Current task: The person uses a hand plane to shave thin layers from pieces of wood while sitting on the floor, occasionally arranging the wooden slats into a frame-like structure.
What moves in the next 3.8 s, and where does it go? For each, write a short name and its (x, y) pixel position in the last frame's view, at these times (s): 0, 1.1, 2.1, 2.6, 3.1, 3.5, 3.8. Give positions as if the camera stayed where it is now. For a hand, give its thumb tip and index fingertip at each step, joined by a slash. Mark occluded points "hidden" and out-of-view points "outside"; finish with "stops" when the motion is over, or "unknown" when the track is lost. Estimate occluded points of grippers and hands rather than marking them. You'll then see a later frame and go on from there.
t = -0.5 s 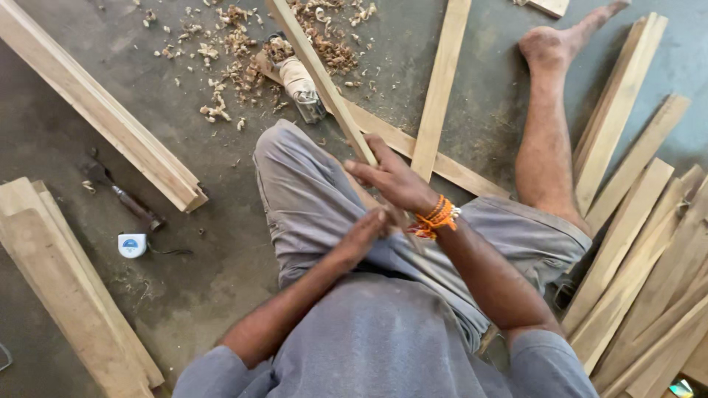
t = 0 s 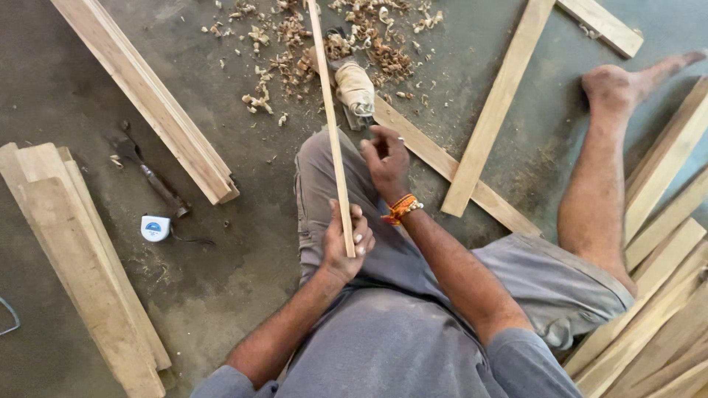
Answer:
thin wooden slat: (330, 113) (399, 117) (407, 129) (407, 112) (403, 104) (403, 122) (404, 90)
hand plane with cloth-wrapped handle: (351, 84) (437, 204) (422, 70) (427, 208) (427, 199) (417, 72) (425, 145)
left hand: (331, 204)/(357, 215) (399, 180)/(418, 180) (398, 166)/(413, 191) (422, 191)/(423, 187) (406, 172)/(413, 175) (397, 172)/(414, 193) (399, 174)/(419, 187)
right hand: (363, 143)/(375, 126) (424, 216)/(449, 190) (402, 79)/(415, 55) (419, 196)/(424, 188) (408, 214)/(412, 195) (407, 94)/(415, 81) (415, 160)/(418, 151)

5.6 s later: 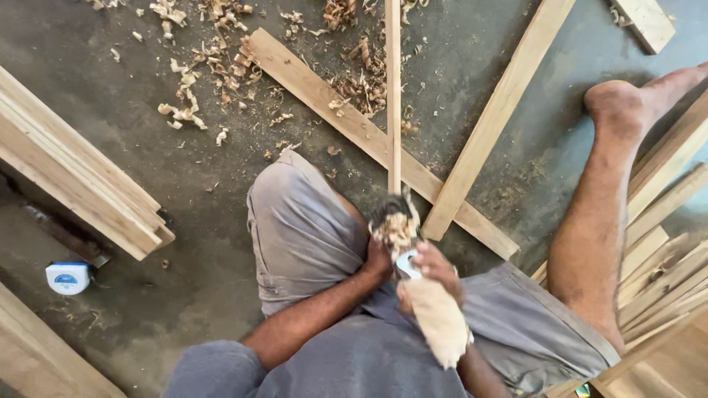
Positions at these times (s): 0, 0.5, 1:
hand plane with cloth-wrapped handle: (417, 276) (432, 0) (416, 260)
left hand: (391, 225)/(404, 225) (381, 216)/(398, 242) (388, 225)/(396, 227)
right hand: (398, 276)/(424, 258) (405, 9)/outside (394, 259)/(426, 242)

